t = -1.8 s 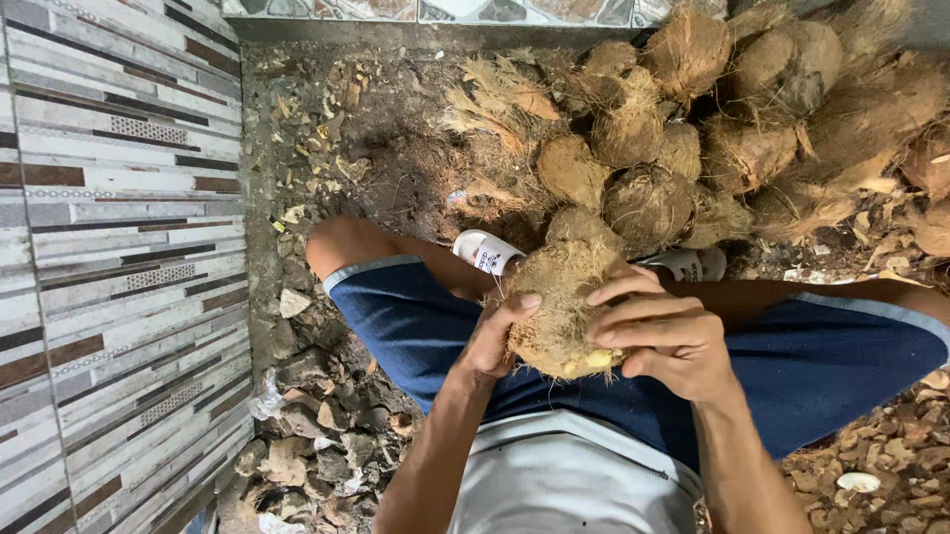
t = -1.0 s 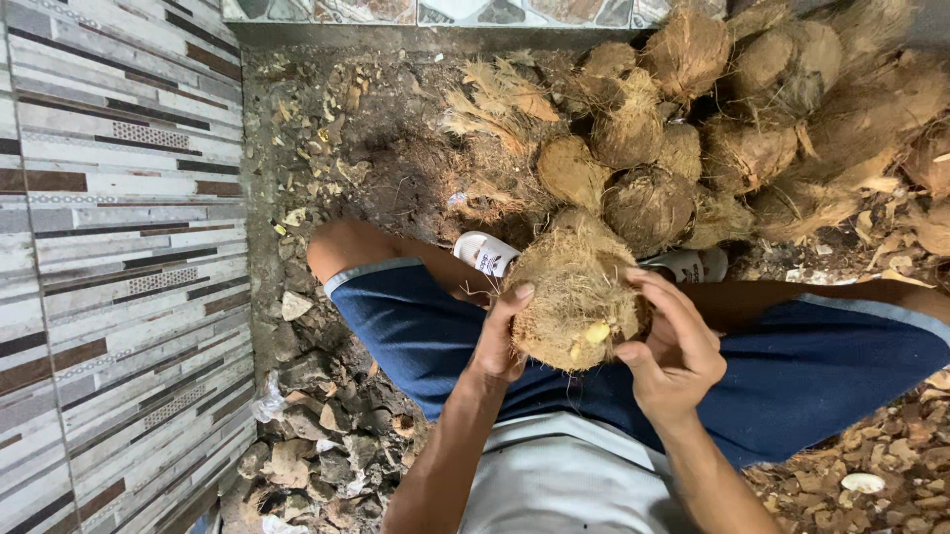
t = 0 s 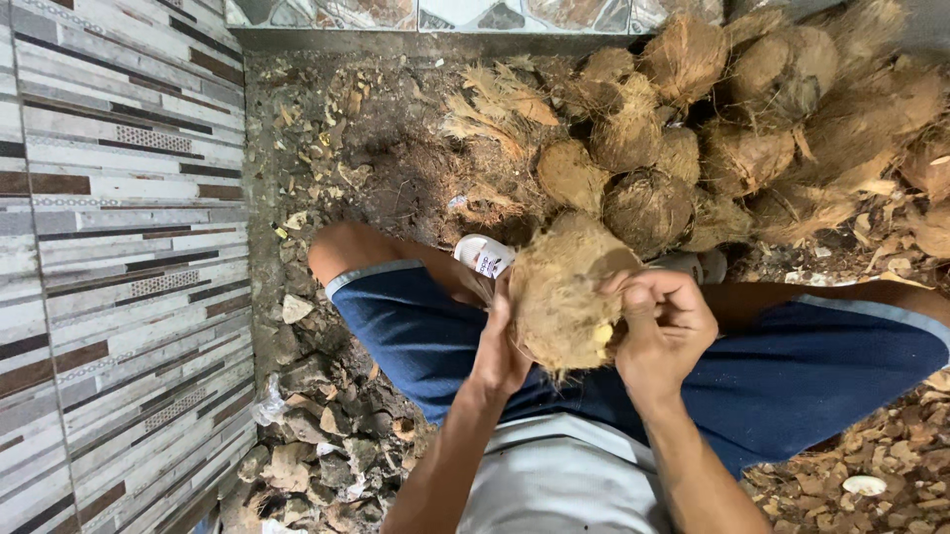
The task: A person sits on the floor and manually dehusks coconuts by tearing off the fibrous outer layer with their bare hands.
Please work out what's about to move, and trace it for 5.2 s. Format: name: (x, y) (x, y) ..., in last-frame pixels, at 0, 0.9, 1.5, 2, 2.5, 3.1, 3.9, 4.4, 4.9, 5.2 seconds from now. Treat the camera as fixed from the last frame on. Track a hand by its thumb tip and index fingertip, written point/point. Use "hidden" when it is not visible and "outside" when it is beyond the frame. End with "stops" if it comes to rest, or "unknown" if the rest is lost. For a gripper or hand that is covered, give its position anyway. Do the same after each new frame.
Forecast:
partly husked coconut with yellow sprout: (568, 301) (570, 312) (567, 307) (548, 310) (531, 283) (526, 273) (531, 263) (534, 256) (535, 239) (540, 241)
torn tuft of coconut husk: hidden (614, 303) (688, 279) (621, 303) (602, 257) (556, 174) (530, 108) (515, 69) stops
left hand: (510, 295)/(523, 261) (536, 289)/(564, 268) (529, 288)/(535, 271) (505, 294)/(521, 282) (505, 263)/(507, 262) (489, 269)/(510, 264) unknown
right hand: (630, 282)/(626, 297) (654, 287)/(624, 301) (695, 263)/(679, 266) (647, 278)/(615, 293) (588, 266)/(578, 258) (555, 194)/(557, 173) (493, 125)/(512, 68) (490, 126)/(503, 92) (596, 223)/(584, 211) (542, 292)/(588, 189)

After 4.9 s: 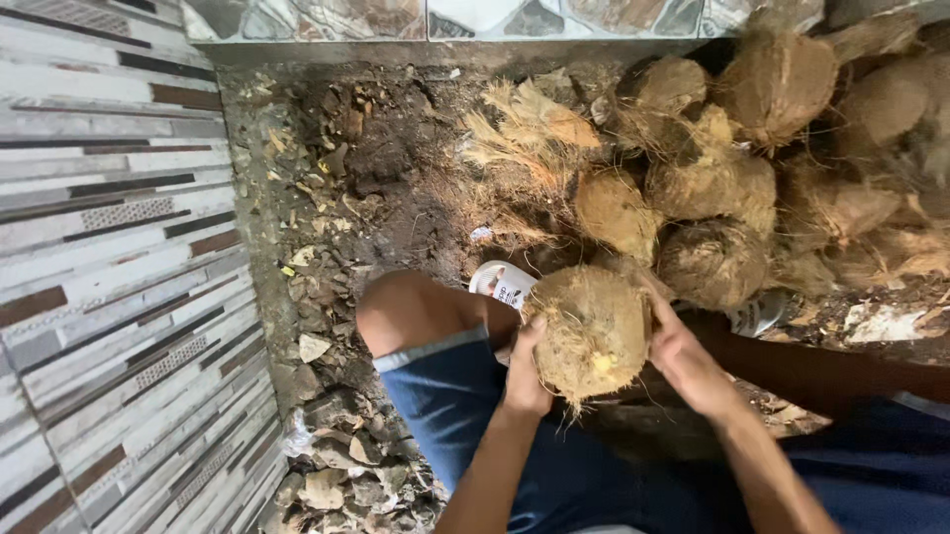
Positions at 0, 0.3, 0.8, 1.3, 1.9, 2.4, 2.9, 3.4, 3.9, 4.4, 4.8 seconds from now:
partly husked coconut with yellow sprout: (588, 331) (605, 369) (709, 480) (630, 427) outside (663, 518) (644, 489) (649, 495) (659, 487) (667, 497) (662, 489)
left hand: (545, 322)/(563, 307) (540, 363)/(567, 335) outside/(608, 427) (586, 474)/(579, 383) (659, 499)/(635, 412) (660, 495)/(628, 394) (586, 428)/(588, 385) (605, 439)/(602, 386) (603, 419)/(621, 386) (648, 461)/(632, 398) (624, 435)/(602, 376)
right hand: (673, 341)/(646, 292) (616, 457)/(671, 317) (775, 512)/(743, 391) outside/(762, 484) outside outside outside outside outside (755, 511)/(729, 516) outside

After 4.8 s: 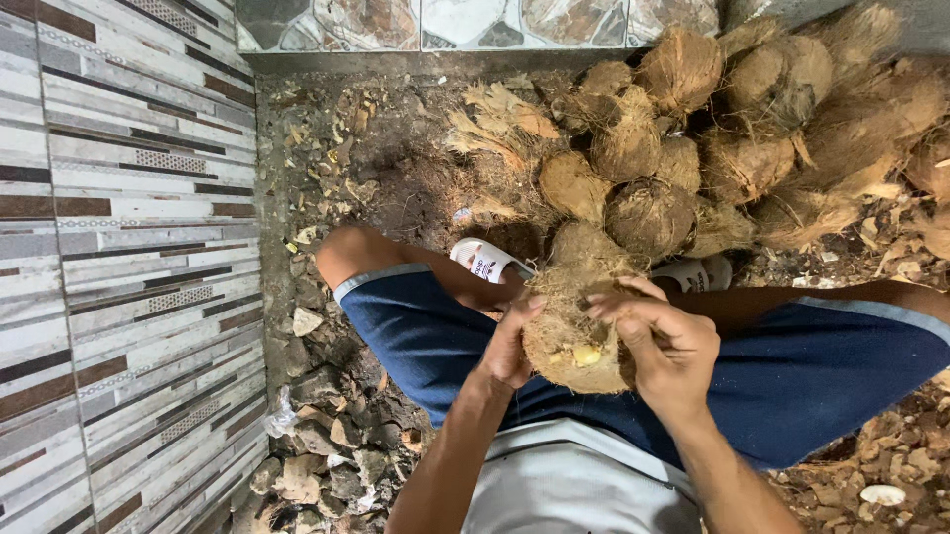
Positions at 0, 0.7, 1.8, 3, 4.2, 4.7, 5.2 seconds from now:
partly husked coconut with yellow sprout: (582, 331) (584, 333) (584, 330) (544, 304) hidden hidden (535, 265)
torn tuft of coconut husk: hidden hidden (698, 302) (604, 241) (532, 124) (511, 76) (511, 76)
left hand: (555, 301)/(549, 286) (557, 299)/(566, 292) (552, 310)/(558, 291) (497, 283)/(520, 276) unknown
right hand: (620, 324)/(607, 330) (633, 297)/(614, 315) (719, 270)/(698, 280) (605, 258)/(598, 222) (523, 135)/(523, 136) (482, 139)/(497, 94) (481, 145)/(487, 100)

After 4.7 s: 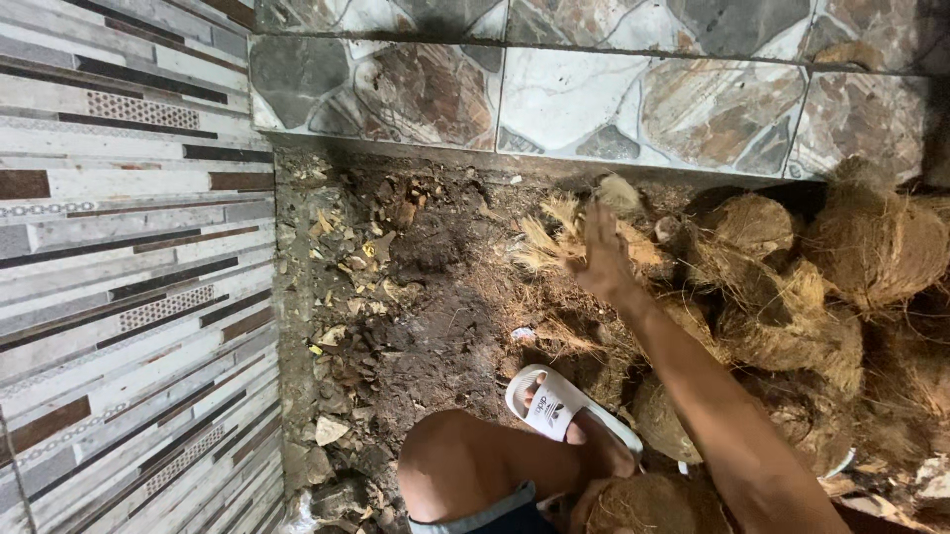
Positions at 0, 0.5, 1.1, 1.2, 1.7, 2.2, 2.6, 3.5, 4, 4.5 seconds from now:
partly husked coconut with yellow sprout: hidden (657, 524) outside outside outside outside outside outside outside outside
right hand: (567, 266)/(592, 208) (567, 280)/(579, 216) outside/(708, 471) outside/(742, 505) outside outside outside outside outside outside

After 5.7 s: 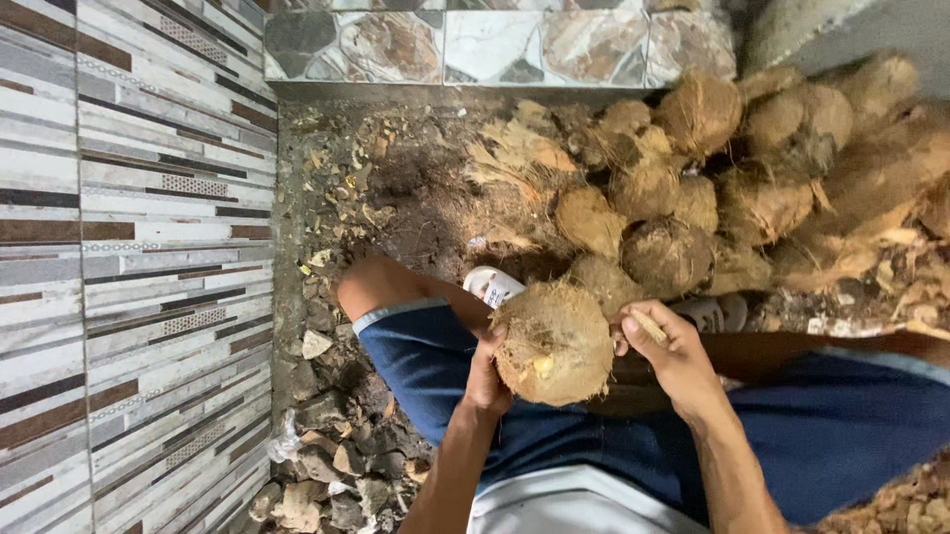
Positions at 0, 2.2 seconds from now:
partly husked coconut with yellow sprout: (552, 343) (573, 333)
torn strip of coconut husk: (647, 326) (535, 131)
left hand: (509, 320)/(528, 314) (532, 330)/(549, 326)
right hand: (627, 323)/(614, 327) (528, 152)/(534, 125)

